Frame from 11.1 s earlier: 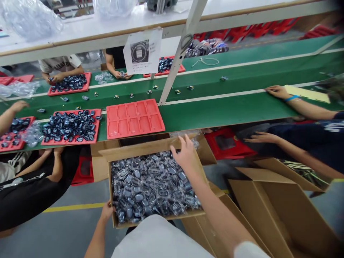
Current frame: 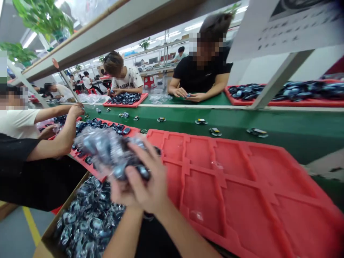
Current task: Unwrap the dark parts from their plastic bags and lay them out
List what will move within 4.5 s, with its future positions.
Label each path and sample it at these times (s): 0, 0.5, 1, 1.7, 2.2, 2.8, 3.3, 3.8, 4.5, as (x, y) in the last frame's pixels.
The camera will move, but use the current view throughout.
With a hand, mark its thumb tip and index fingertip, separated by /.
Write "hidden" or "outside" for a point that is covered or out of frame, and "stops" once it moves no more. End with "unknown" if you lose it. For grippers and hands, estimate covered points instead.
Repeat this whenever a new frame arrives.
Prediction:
bunch of bagged dark parts: (116, 152) (191, 156) (208, 177) (208, 177) (208, 177) (208, 177) (208, 177) hidden hidden
bunch of bagged dark parts: hidden hidden hidden hidden (68, 205) (336, 158) (244, 167) (255, 187) hidden
dark oval plastic shell: hidden hidden hidden hidden hidden hidden hidden (240, 140) (272, 100)
bunch of clear plastic bags: hidden hidden hidden hidden hidden hidden hidden (249, 133) (281, 82)
right hand: (128, 166)/(127, 144) (192, 154)/(197, 149) (116, 239)/(105, 239) (90, 219)/(96, 207) unknown

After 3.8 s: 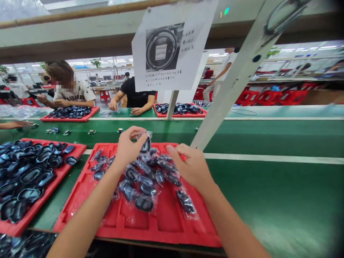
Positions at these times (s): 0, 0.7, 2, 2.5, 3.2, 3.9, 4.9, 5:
dark oval plastic shell: (145, 143) (149, 117) (147, 122) hidden hidden hidden hidden hidden
dark oval plastic shell: hidden hidden (150, 151) (145, 115) (148, 116) (146, 127) hidden hidden
dark oval plastic shell: hidden hidden hidden (146, 145) (146, 145) (149, 150) (143, 127) (145, 126)
bunch of clear plastic bags: (146, 138) (148, 107) (125, 119) (131, 116) (134, 121) (122, 122) (127, 121) (128, 120)
left hand: (146, 134)/(146, 133) (146, 115)/(145, 116) (134, 116)/(131, 122) (140, 117)/(138, 120) (134, 118)/(127, 125) (135, 121)/(128, 124) (141, 121)/(133, 127) (143, 123)/(136, 127)
right hand: (168, 145)/(177, 163) (156, 106)/(166, 120) (151, 147)/(152, 149) (145, 115)/(154, 124) (151, 112)/(148, 117) (150, 148)/(150, 148) (141, 116)/(152, 128) (142, 113)/(157, 126)

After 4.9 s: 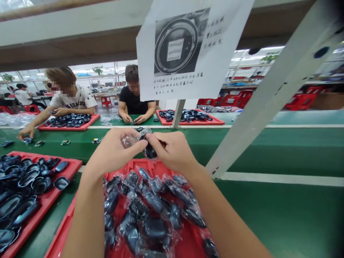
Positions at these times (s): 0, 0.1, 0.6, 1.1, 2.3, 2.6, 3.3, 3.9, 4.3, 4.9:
dark oval plastic shell: (150, 148) (153, 147) (158, 140) (163, 154) hidden hidden hidden hidden hidden hidden
dark oval plastic shell: hidden hidden hidden hidden (151, 135) (149, 137) (145, 146) hidden hidden hidden
dark oval plastic shell: hidden hidden hidden hidden hidden hidden hidden (148, 130) (148, 127) (141, 144)
bunch of clear plastic bags: (128, 140) (130, 140) (135, 138) (120, 134) (130, 136) (127, 134) (118, 133) (127, 132) (126, 136) (113, 139)
left hand: (148, 141)/(137, 150) (151, 145)/(141, 149) (153, 136)/(147, 144) (125, 134)/(124, 131) (144, 136)/(147, 129) (146, 129)/(140, 133) (130, 132)/(133, 135) (144, 133)/(144, 133) (148, 131)/(139, 139) (125, 127)/(118, 135)
right hand: (147, 134)/(162, 149) (150, 131)/(170, 148) (162, 120)/(166, 140) (162, 148)/(160, 151) (163, 124)/(172, 143) (151, 132)/(157, 140) (139, 162)/(133, 164) (166, 119)/(170, 139) (158, 126)/(159, 130) (151, 149)/(149, 149)

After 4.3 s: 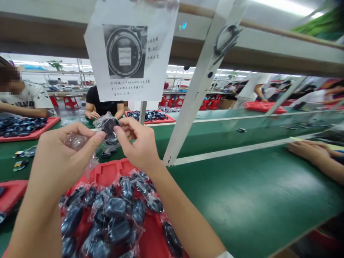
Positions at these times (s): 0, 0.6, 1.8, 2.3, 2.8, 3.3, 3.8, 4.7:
dark oval plastic shell: (110, 129) (108, 146) hidden hidden hidden hidden hidden hidden
dark oval plastic shell: hidden hidden (104, 135) (102, 138) (109, 134) (110, 138) (123, 155) hidden
bunch of clear plastic bags: (78, 142) (61, 147) (81, 143) (79, 144) (84, 140) (86, 140) (81, 152) (85, 150)
left hand: (104, 133)/(95, 143) (77, 132)/(68, 142) (95, 144)/(90, 152) (102, 137)/(94, 138) (107, 134)/(102, 139) (104, 137)/(95, 147) (86, 143)/(92, 144) (110, 146)/(102, 150)
right hand: (113, 128)/(115, 132) (118, 149)/(116, 150) (112, 134)/(114, 121) (105, 141)/(117, 141) (118, 126)/(126, 134) (117, 133)/(111, 125) (129, 156)/(129, 157) (112, 131)/(121, 138)

